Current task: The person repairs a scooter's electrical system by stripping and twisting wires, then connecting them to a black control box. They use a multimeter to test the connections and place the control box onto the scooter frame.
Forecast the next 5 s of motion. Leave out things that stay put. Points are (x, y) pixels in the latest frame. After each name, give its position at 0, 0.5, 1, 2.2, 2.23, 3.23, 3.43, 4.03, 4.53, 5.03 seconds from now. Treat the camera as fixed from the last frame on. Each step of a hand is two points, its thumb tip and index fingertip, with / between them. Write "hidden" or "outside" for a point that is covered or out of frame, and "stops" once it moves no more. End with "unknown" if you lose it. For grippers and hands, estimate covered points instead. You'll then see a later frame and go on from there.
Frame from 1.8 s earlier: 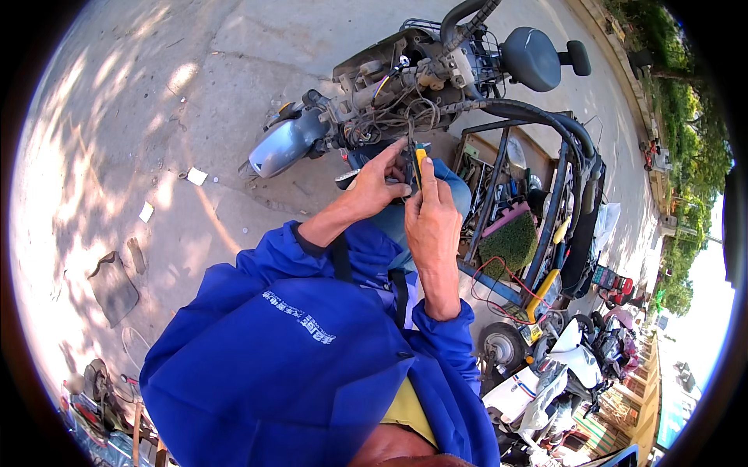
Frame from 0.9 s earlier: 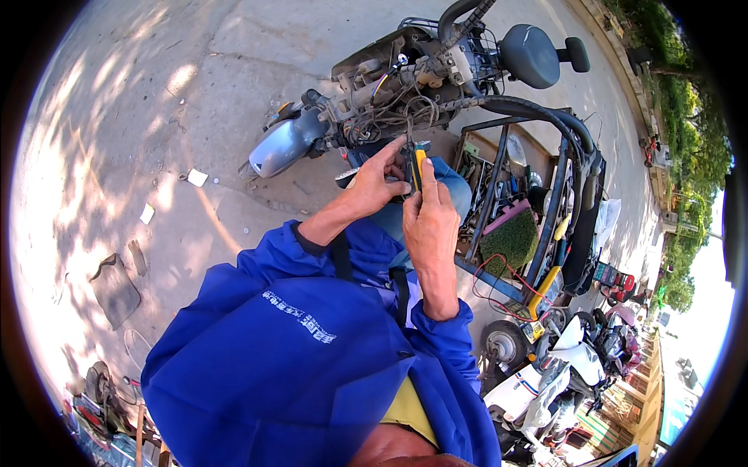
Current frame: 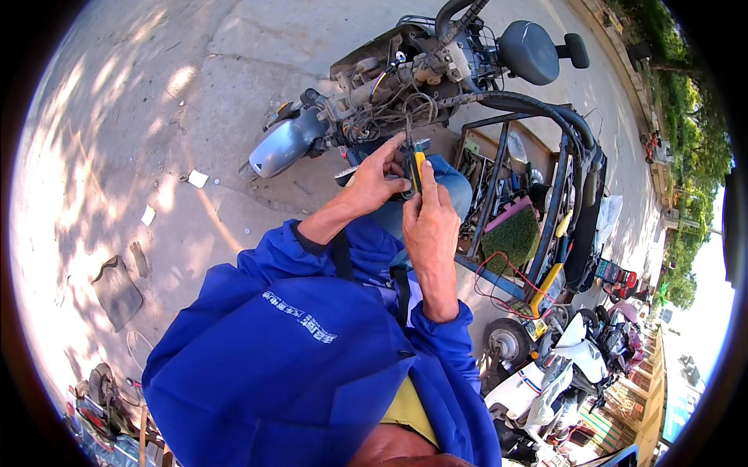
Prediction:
yellow and black utility knife: (418, 170) (418, 174) (418, 180) (590, 274) (591, 274) (600, 260) (594, 267) stops
multicolored wire bundle with black control box: (407, 158) (407, 158) (407, 159) (385, 152) (386, 148) (394, 150) stops
left hand: (405, 186)/(402, 135) (404, 185)/(401, 136) (407, 187)/(402, 136) (382, 161)/(380, 129) (383, 160)/(382, 128) (393, 154)/(390, 140) (396, 155)/(390, 146) (395, 142)/(385, 143) (389, 140)/(391, 148) (385, 140)/(388, 145)
right hand: (420, 197)/(428, 162) (418, 203)/(429, 168) (420, 206)/(428, 172) (587, 279)/(593, 269) (590, 279)/(597, 268) (595, 261)/(600, 259) (550, 246)/(552, 240) (408, 143)/(402, 138) (404, 142)/(405, 138) (406, 136)/(404, 134)

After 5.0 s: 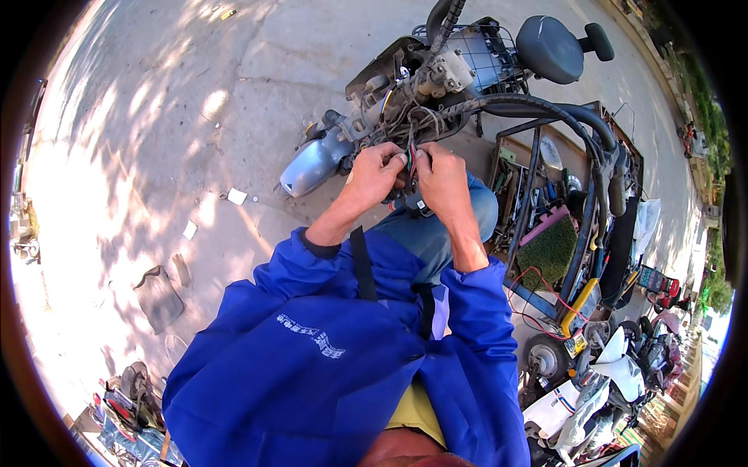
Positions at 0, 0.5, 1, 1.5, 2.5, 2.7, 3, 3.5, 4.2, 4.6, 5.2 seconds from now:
left hand: (402, 157)/(406, 162) (398, 155)/(406, 159) (399, 156)/(403, 160) (392, 157)/(393, 147) (393, 161)/(391, 161) (392, 161)/(393, 160) (388, 158)/(389, 158) (387, 154)/(389, 156) (397, 160)/(393, 157) (394, 161)/(389, 157) (398, 162)/(394, 162)
right hand: (421, 152)/(420, 150) (419, 152)/(410, 153) stops

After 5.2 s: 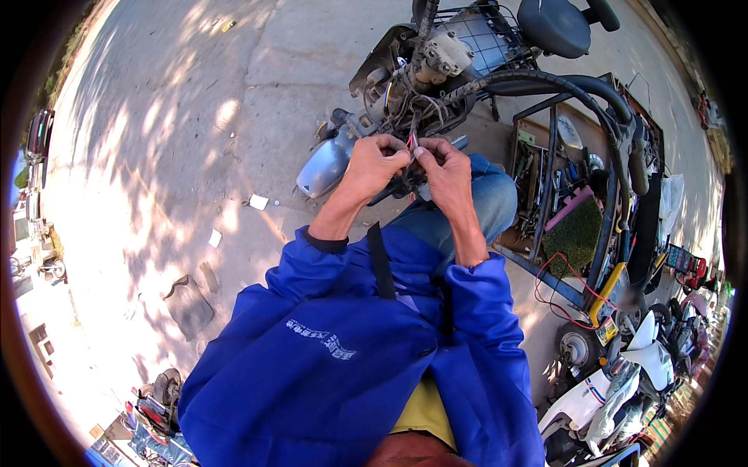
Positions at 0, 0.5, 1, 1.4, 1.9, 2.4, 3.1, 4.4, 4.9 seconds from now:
left hand: (408, 155)/(405, 155) (401, 151)/(405, 151) (397, 151)/(402, 151) (396, 150)/(405, 150) (401, 151)/(406, 151) (412, 157)/(402, 154) (405, 151)/(408, 152) (406, 150)/(398, 135) (404, 148)/(399, 142)

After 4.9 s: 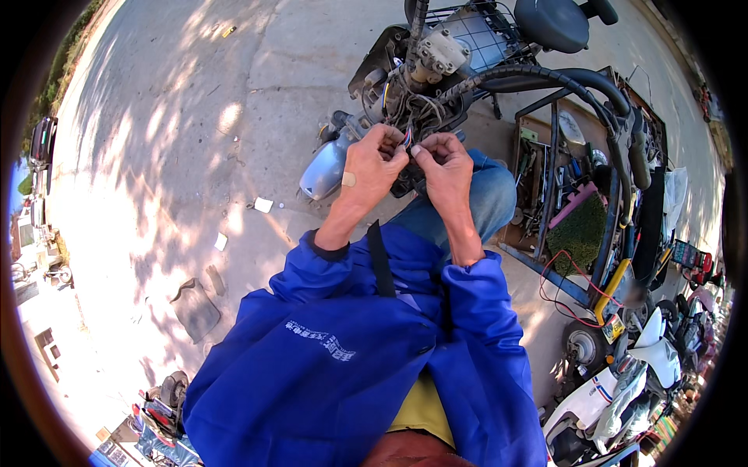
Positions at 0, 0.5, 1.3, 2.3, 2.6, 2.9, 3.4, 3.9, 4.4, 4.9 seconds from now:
multicolored wire bundle with black control box: (408, 144) (408, 146) (388, 137) (387, 130) (382, 125) (381, 131) (389, 142) (402, 148) (405, 143) (405, 142)
left hand: (403, 148)/(398, 142) (397, 151)/(402, 145) (381, 143)/(381, 139) (389, 137)/(388, 131) (390, 139)/(388, 134) (386, 142)/(385, 135) (391, 148)/(393, 147) (397, 153)/(401, 153) (403, 144)/(405, 146) (401, 138)/(403, 137)
right hand: (416, 148)/(423, 143) (418, 149)/(425, 144) (402, 149)/(408, 141) (401, 138)/(396, 136) (393, 128)/(395, 130) (389, 134)/(391, 133) (397, 140)/(394, 136) (409, 154)/(407, 148) (410, 152)/(410, 142) (408, 153)/(414, 142)

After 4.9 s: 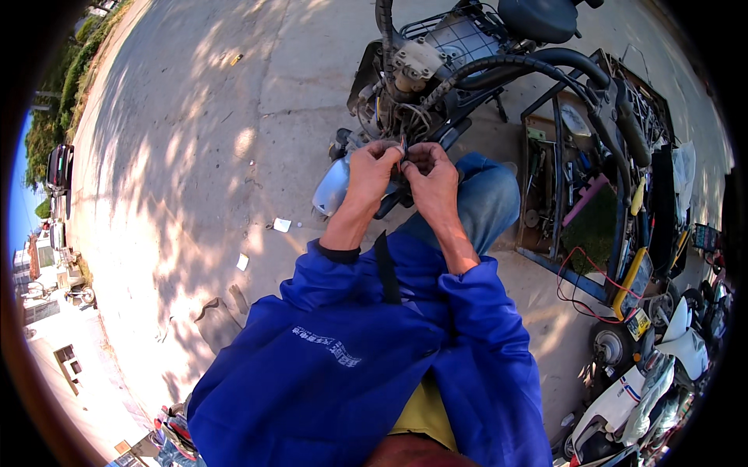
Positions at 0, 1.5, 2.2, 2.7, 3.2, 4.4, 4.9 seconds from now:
left hand: (398, 149)/(401, 147) (394, 160)/(399, 161) (398, 148)/(400, 153) (395, 156)/(399, 157) (395, 159)/(398, 163) (403, 157)/(403, 150) (401, 147)/(404, 151)
right hand: (407, 163)/(412, 151) (413, 160)/(414, 149) (410, 160)/(411, 149) (411, 160)/(413, 148) (411, 160)/(413, 149) (414, 153)/(411, 145) (413, 148)/(409, 145)

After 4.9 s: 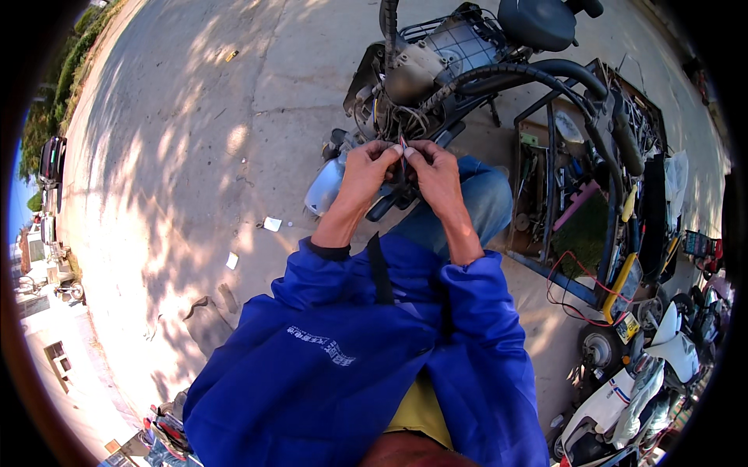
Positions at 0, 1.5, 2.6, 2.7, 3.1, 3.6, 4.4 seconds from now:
left hand: (397, 149)/(399, 153) (394, 148)/(399, 150) (407, 167)/(398, 156) (408, 169)/(399, 156) (400, 168)/(396, 161) (397, 163)/(393, 161) (398, 161)/(400, 160)

